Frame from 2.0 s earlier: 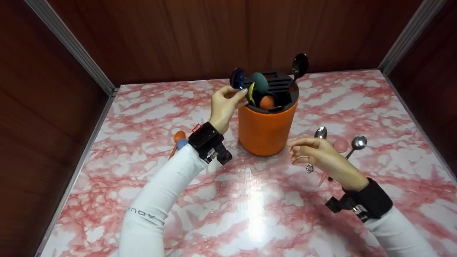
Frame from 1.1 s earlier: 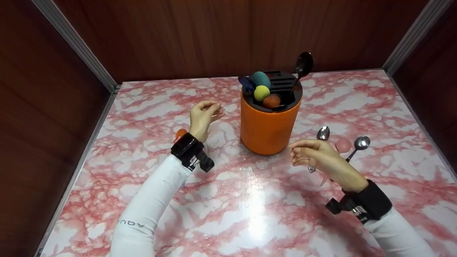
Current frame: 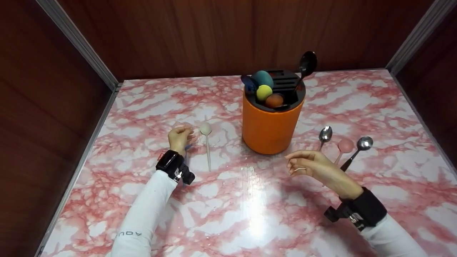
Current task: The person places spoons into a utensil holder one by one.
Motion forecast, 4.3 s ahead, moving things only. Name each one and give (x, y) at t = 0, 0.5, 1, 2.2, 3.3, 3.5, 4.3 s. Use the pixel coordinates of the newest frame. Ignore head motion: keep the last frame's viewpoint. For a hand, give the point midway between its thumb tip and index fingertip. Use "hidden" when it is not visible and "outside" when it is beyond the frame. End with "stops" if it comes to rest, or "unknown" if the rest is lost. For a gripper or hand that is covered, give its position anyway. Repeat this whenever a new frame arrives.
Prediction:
light blue plastic spoon: (185, 160) (185, 160) (184, 160) (187, 160) (207, 157) (212, 157) (235, 158)
left hand: (195, 126) (189, 133) (188, 141) (190, 147) (212, 141) (215, 141) (233, 142)
right hand: (292, 157) (293, 160) (293, 161) (295, 162) (286, 163) (284, 164) (271, 170)

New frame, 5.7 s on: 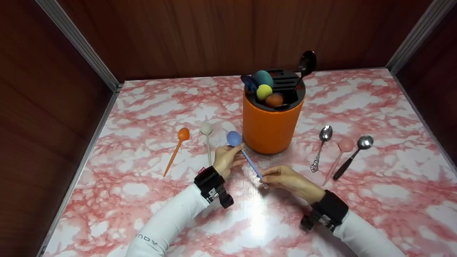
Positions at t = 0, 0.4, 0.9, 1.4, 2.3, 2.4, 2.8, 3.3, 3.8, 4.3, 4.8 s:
light blue plastic spoon: (246, 155) (248, 153) (249, 151) (251, 148) (249, 136) (249, 135) (249, 128) (248, 118) (246, 110) (239, 96) (236, 86)
left hand: (247, 144) (248, 141) (246, 138) (247, 135) (246, 125) (246, 123) (244, 116) (242, 106) (236, 97) (230, 82) (228, 74)
right hand: (263, 176) (266, 174) (269, 170) (271, 165) (275, 154) (276, 152) (275, 145) (276, 135) (279, 133) (282, 140) (284, 144)

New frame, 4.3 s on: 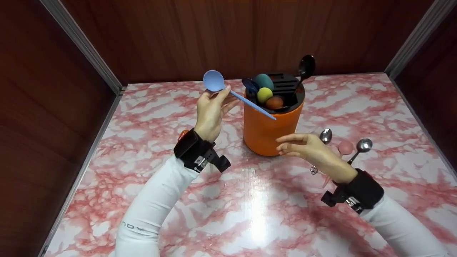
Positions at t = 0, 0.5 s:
light blue plastic spoon: (241, 98) (237, 89)

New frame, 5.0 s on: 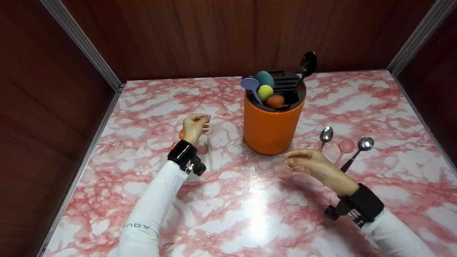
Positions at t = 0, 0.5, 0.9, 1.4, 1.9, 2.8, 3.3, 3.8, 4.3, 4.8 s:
orange plastic spoon: (182, 135) (182, 135) (182, 135) (182, 135) (182, 135) (184, 146) (185, 149) (196, 147) (214, 143) (227, 142)
left hand: (213, 114) (198, 120) (192, 124) (186, 131) (184, 138) (186, 142) (190, 143) (200, 138) (214, 134) (226, 134)

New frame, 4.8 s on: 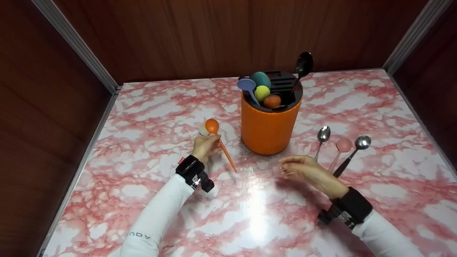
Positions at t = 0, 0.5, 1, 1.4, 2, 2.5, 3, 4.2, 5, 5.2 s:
orange plastic spoon: (222, 145) (238, 152) (247, 156) (250, 157) (252, 156) (254, 152) (256, 147) (256, 124) (243, 100) (241, 97)
left hand: (224, 135) (239, 142) (248, 147) (250, 147) (253, 146) (254, 142) (254, 135) (255, 112) (242, 90) (240, 86)
right hand: (285, 161) (272, 165) (266, 169) (266, 173) (269, 174) (272, 171) (274, 165) (278, 143) (284, 140) (286, 141)

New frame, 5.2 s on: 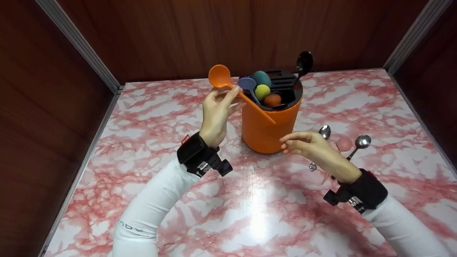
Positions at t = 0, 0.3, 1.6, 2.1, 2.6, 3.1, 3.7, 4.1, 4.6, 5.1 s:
orange plastic spoon: (242, 96) (239, 87) (254, 95) (258, 99) (256, 99) stops
left hand: (240, 85) (238, 78) (257, 86) (262, 92) (259, 97) (246, 101) (224, 107) (214, 114) (210, 124) (211, 131)
right hand: (286, 139) (285, 141) (290, 146) (292, 148) (291, 150) (292, 151) (294, 151) (295, 152) (298, 153) (302, 154)

